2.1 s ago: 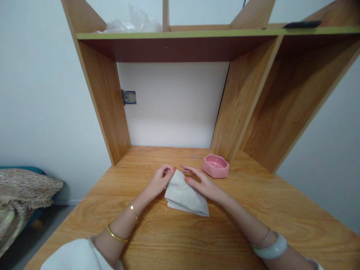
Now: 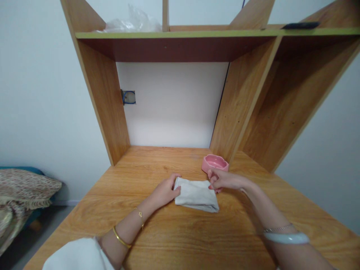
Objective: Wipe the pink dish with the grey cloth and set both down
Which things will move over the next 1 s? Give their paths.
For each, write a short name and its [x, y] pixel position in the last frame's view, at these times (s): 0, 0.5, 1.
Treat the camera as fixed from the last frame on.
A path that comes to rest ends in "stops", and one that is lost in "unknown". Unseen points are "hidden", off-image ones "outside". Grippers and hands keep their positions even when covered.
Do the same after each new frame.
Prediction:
grey cloth: [196, 194] [211, 191] [224, 189]

